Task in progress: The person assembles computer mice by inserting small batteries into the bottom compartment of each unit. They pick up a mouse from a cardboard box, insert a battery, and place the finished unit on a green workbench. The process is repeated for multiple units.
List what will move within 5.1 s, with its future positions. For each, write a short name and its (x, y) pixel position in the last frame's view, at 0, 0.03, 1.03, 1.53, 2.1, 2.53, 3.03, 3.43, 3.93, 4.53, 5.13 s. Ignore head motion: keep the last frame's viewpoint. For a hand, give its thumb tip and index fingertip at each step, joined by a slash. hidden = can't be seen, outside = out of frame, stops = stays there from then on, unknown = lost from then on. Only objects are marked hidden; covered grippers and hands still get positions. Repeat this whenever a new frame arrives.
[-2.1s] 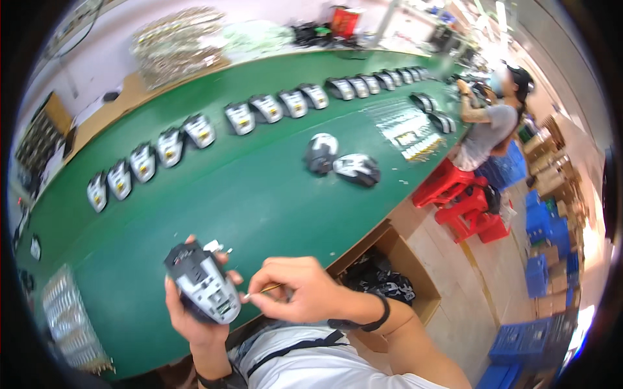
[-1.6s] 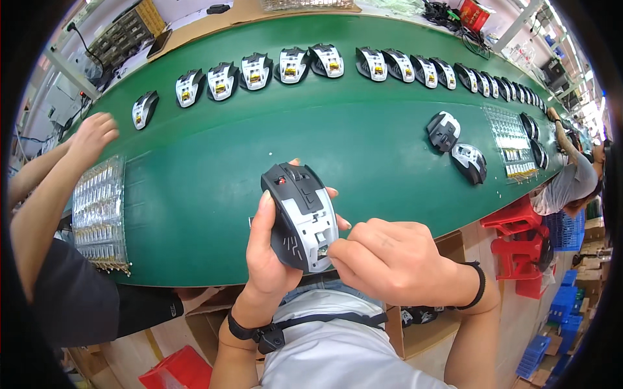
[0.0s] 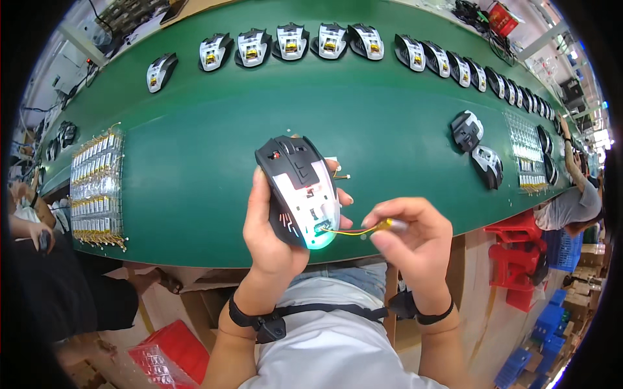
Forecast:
black and white mouse: (298, 192) (298, 192) (291, 187) (304, 194) (300, 191) (293, 184) (273, 180) (276, 179) (280, 181) (279, 180) (289, 181)
small silver battery with yellow wires: (394, 225) (394, 215) (312, 223) (315, 233) (320, 220) (314, 209) (308, 201) (304, 201) (304, 203) (297, 202) (309, 209)
left hand: (251, 168)/(304, 141) (250, 169)/(304, 142) (247, 169)/(297, 146) (256, 165)/(315, 152) (251, 170)/(308, 150) (249, 167)/(299, 144) (222, 180)/(262, 135) (223, 179)/(266, 138) (225, 175)/(273, 136) (233, 164)/(281, 138) (239, 162)/(293, 136)
right hand: (376, 235)/(379, 204) (376, 231)/(379, 198) (320, 238)/(323, 220) (331, 255)/(322, 245) (331, 229)/(337, 218) (342, 229)/(342, 213) (319, 213)/(331, 204) (314, 221)/(317, 210) (329, 227)/(320, 210) (325, 233)/(307, 216) (336, 239)/(320, 222)

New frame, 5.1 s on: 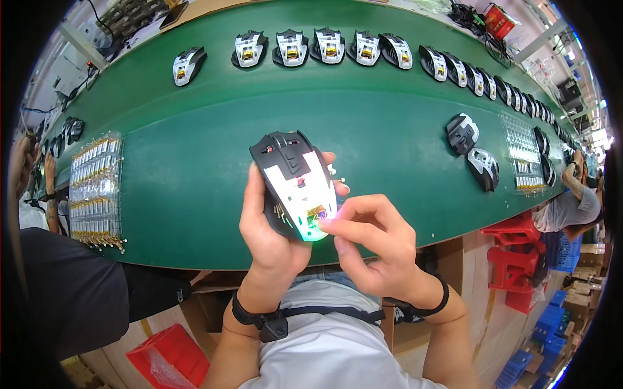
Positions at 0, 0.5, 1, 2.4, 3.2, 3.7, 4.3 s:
black and white mouse: (294, 185) (230, 144) (162, 89) (169, 72) stops
small silver battery with yellow wires: (315, 211) (234, 165) hidden hidden (160, 81) stops
black and white mouse: (484, 168) (484, 168) (484, 168) (433, 201) (296, 277) (259, 251) (264, 232)
left hand: (247, 165)/(300, 140) (188, 119)/(234, 107) (149, 86)/(149, 94) unknown
right hand: (340, 240)/(326, 223) (378, 214)/(373, 196) (405, 208)/(403, 203) (425, 232)/(447, 183) (341, 196)/(336, 182) (326, 197)/(322, 187) (321, 217)/(323, 211)

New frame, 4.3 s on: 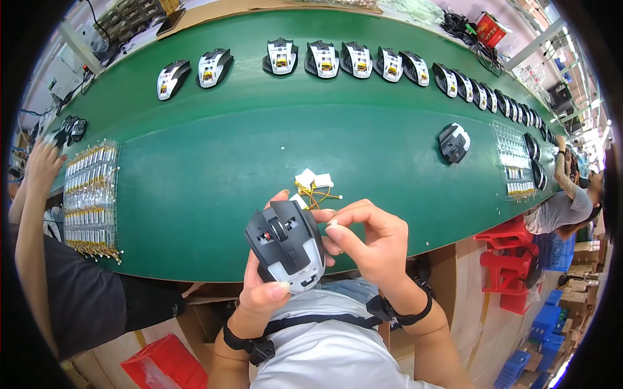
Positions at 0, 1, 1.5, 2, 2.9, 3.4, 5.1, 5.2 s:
black and white mouse: (286, 246) (286, 246) (271, 226) (267, 226) (273, 217) (234, 214) (253, 210) (254, 210)
left hand: (285, 287)/(283, 189) (282, 285)/(287, 187) (230, 205)/(272, 166) (231, 202)/(268, 170) (235, 201)/(268, 169) (193, 225)/(218, 154) (211, 196)/(246, 159) (211, 196)/(246, 159)
right hand: (332, 228)/(333, 223) (342, 223)/(347, 217) (325, 262)/(320, 254) (316, 270)/(318, 263) (318, 262)/(303, 252) (289, 250)/(288, 257) (305, 244)/(313, 205) (309, 240)/(316, 202)

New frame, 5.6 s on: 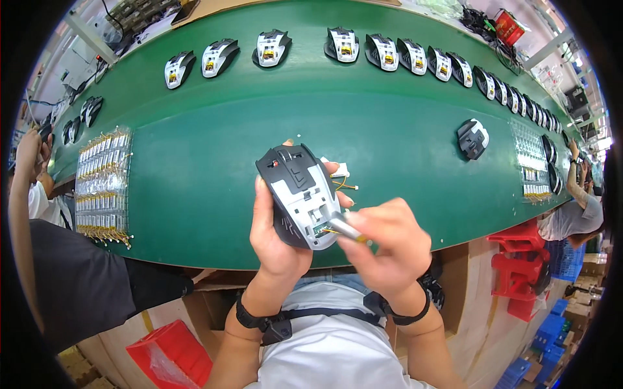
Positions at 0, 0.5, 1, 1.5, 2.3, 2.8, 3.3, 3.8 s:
black and white mouse: (299, 196) (302, 196) (295, 196) (260, 185) (256, 193) (257, 194) (245, 189) (151, 104)
small silver battery with black pad: (348, 230) (319, 230) (314, 216) (294, 202) (281, 213) (283, 213) (258, 208) (155, 106)
left hand: (250, 178)/(292, 142) (261, 168)/(306, 148) (256, 167)/(301, 147) (217, 183)/(248, 139) (231, 174)/(272, 144) (234, 172)/(277, 151) (226, 168)/(265, 141) (149, 90)/(166, 89)
right hand: (340, 234)/(352, 218) (337, 245)/(335, 227) (351, 236)/(342, 221) (308, 226)/(308, 213) (305, 254)/(290, 239) (315, 247)/(294, 223) (314, 235)/(294, 207) (383, 221)/(380, 207)

